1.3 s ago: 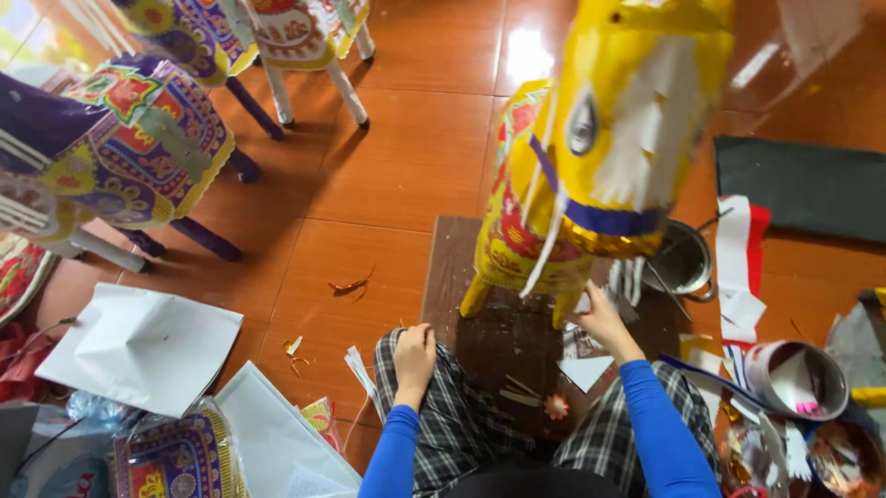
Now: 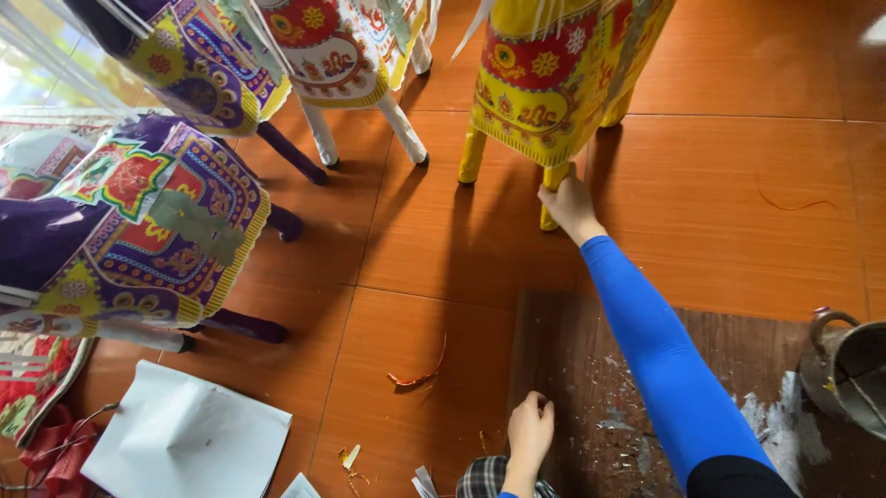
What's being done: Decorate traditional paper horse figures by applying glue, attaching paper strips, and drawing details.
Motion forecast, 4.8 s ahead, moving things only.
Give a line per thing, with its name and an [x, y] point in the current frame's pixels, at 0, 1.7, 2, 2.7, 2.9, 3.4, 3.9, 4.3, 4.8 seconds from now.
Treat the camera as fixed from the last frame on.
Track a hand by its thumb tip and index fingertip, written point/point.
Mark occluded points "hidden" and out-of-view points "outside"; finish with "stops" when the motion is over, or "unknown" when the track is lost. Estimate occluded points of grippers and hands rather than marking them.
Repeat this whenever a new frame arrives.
yellow paper horse: [547, 76] [550, 104] stops
yellow paper horse: hidden outside outside [778, 310] [682, 319] [692, 307] [701, 306] [675, 282] [675, 325]
long thin glue brush: [858, 391] [858, 391] [858, 391] [858, 391] [858, 391] [858, 391] [858, 391] [858, 391] [815, 390]
right hand: [544, 184]/[558, 171] outside outside [733, 395]/[750, 369] [683, 399]/[697, 370] [682, 394]/[704, 371] [692, 407]/[721, 379] [709, 381]/[729, 355] [827, 419]/[813, 400]

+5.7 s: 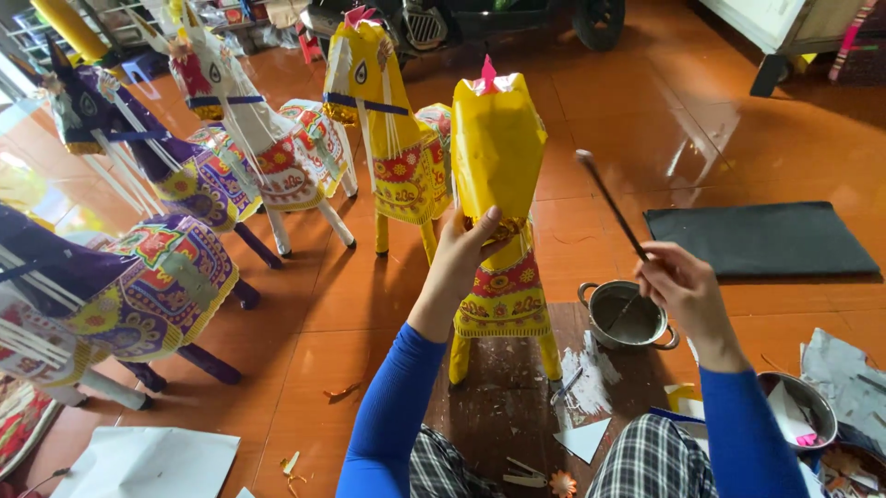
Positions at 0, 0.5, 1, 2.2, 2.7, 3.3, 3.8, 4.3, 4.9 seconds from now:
long thin glue brush: [616, 212] [595, 181] [561, 144] [583, 197] [561, 176] [582, 127] [561, 205] [457, 215] [575, 242]
left hand: [493, 213]/[494, 199] [498, 204]/[488, 195] [498, 207]/[502, 196] [498, 211]/[504, 201] [497, 212]/[500, 207] [497, 213]/[500, 214] [495, 227]/[506, 209] [494, 228]/[505, 219] [485, 216]/[473, 199]
right hand: [644, 270]/[636, 251] [635, 228]/[625, 212] [639, 154]/[628, 147] [662, 199]/[657, 187] [648, 167]/[635, 159] [646, 166]/[629, 155] [643, 185]/[625, 179] [514, 183]/[507, 198] [607, 275]/[596, 269]

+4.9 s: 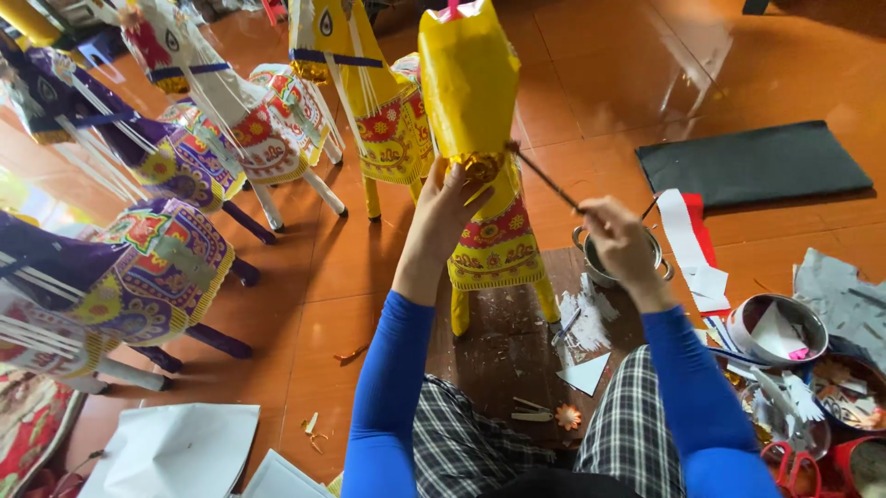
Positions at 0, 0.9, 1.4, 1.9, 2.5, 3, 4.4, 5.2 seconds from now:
yellow paper horse: [493, 216] [483, 221] [484, 227] [463, 249] [463, 249] [514, 246] [480, 221] [480, 221]
long thin glue brush: [551, 183] [538, 194] [565, 210] [594, 280] [497, 198] [389, 78] [609, 270] [621, 290]
blue serrated paper strip: [734, 357] [734, 357] [734, 357] [734, 357] [734, 357] [734, 357] [734, 357] [678, 353]
left hand: [456, 162]/[447, 149] [456, 164]/[456, 152] [445, 191]/[447, 168] [398, 317]/[400, 310] [397, 380]/[395, 379] [461, 356]/[441, 329] [444, 380]/[441, 368] [442, 392]/[442, 381]
right hand: [585, 212]/[574, 208] [541, 221]/[543, 216] [591, 241]/[585, 243] [614, 299]/[610, 300] [525, 229]/[512, 222] [475, 66]/[466, 62] [617, 284]/[618, 281] [691, 356]/[693, 350]

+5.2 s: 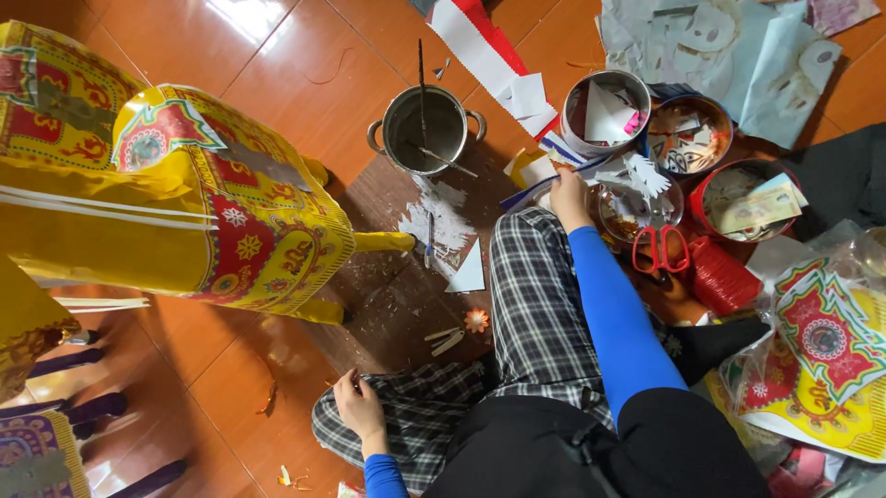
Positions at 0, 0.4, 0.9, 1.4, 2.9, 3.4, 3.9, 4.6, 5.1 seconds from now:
blue serrated paper strip: [543, 185] [552, 184] [575, 129] [491, 135] [0, 412] outside [126, 234] [123, 246] [54, 271]
left hand: [359, 377]/[354, 367] [361, 378]/[355, 368] [365, 369]/[361, 359] [354, 337]/[353, 327] outside outside [73, 258]/[80, 259] [107, 208]/[106, 206] [64, 240]/[68, 216]
right hand: [556, 179]/[556, 169] [563, 187]/[579, 175] [599, 119]/[591, 101] [516, 135]/[512, 123] [307, 62]/[285, 51] [272, 82]/[257, 71] [214, 120]/[203, 104] [129, 158]/[137, 130] [142, 165]/[94, 151]

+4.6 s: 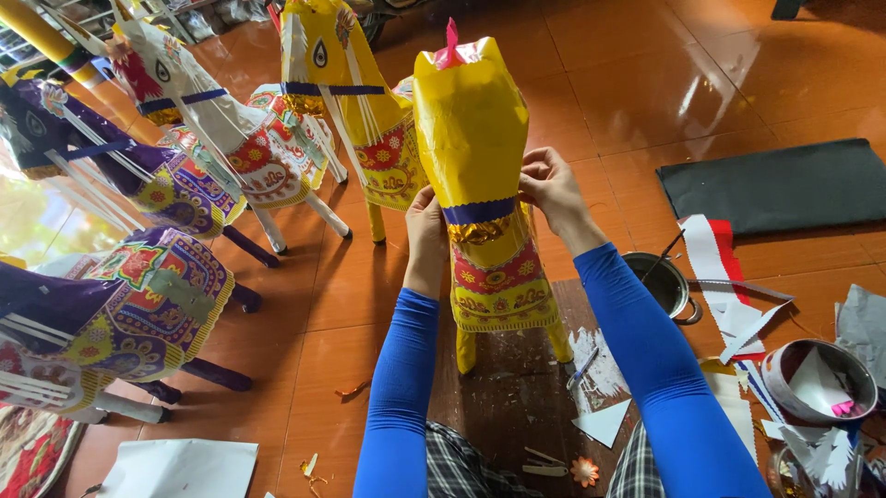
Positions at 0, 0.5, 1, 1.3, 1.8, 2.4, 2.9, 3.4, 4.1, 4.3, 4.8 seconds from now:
thin white paper tassel: hidden hidden hidden hidden [374, 494] [365, 470] [354, 466] [430, 406] [604, 327] stops
thin white paper tassel: hidden hidden hidden hidden hidden hidden hidden hidden [473, 412] [481, 424] [491, 408]
left hand: [443, 186]/[438, 184] [430, 187]/[436, 177] [435, 196]/[446, 175] [378, 237]/[393, 229] [338, 468]/[336, 466] [350, 466]/[349, 468] [359, 462]/[347, 458] [434, 405]/[416, 394] [477, 402]/[469, 378] [482, 401]/[483, 393] [491, 391]/[491, 380]
right hand: [507, 171]/[521, 161] [525, 180]/[513, 158] [524, 172]/[504, 162] [560, 223]/[556, 200] [649, 406]/[649, 407] [653, 404]/[656, 404] [647, 414]/[649, 415] [498, 418]/[493, 396] [613, 304]/[609, 292] [608, 290]/[606, 286] [598, 294]/[596, 292]

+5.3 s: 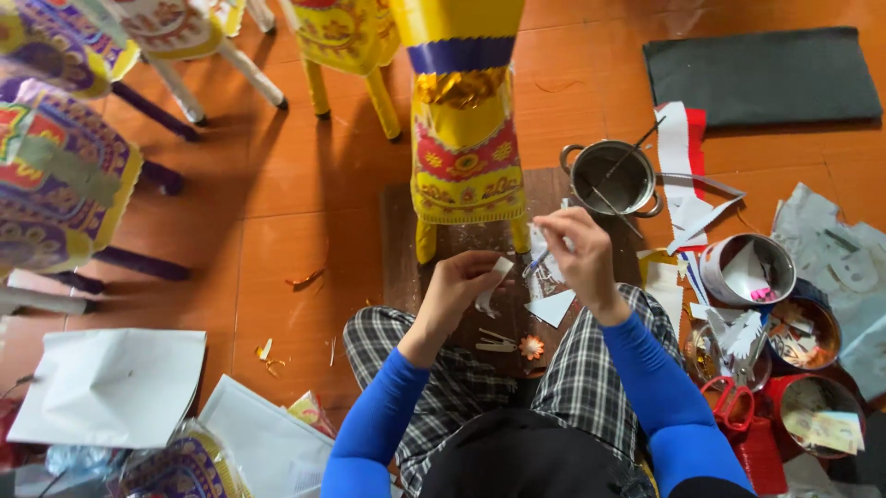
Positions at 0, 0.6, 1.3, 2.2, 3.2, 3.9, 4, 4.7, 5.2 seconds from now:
thin white paper tassel: [556, 242] [496, 259] [518, 130] [512, 166] stops
thin white paper tassel: [493, 284] [476, 288] [414, 127] [436, 180] stops
left hand: [501, 277]/[500, 257] [483, 292]/[483, 268] [396, 113]/[380, 61] [385, 105]/[389, 40] [373, 147]/[332, 103] [426, 327]/[427, 311] [425, 328]/[427, 312] stops
right hand: [543, 230]/[535, 222] [500, 272]/[491, 272] [530, 87]/[518, 46] [542, 61]/[538, 35] [609, 156]/[617, 143] [798, 379]/[793, 375] [800, 375]/[801, 372] [774, 365]/[778, 364] [794, 349]/[798, 333]

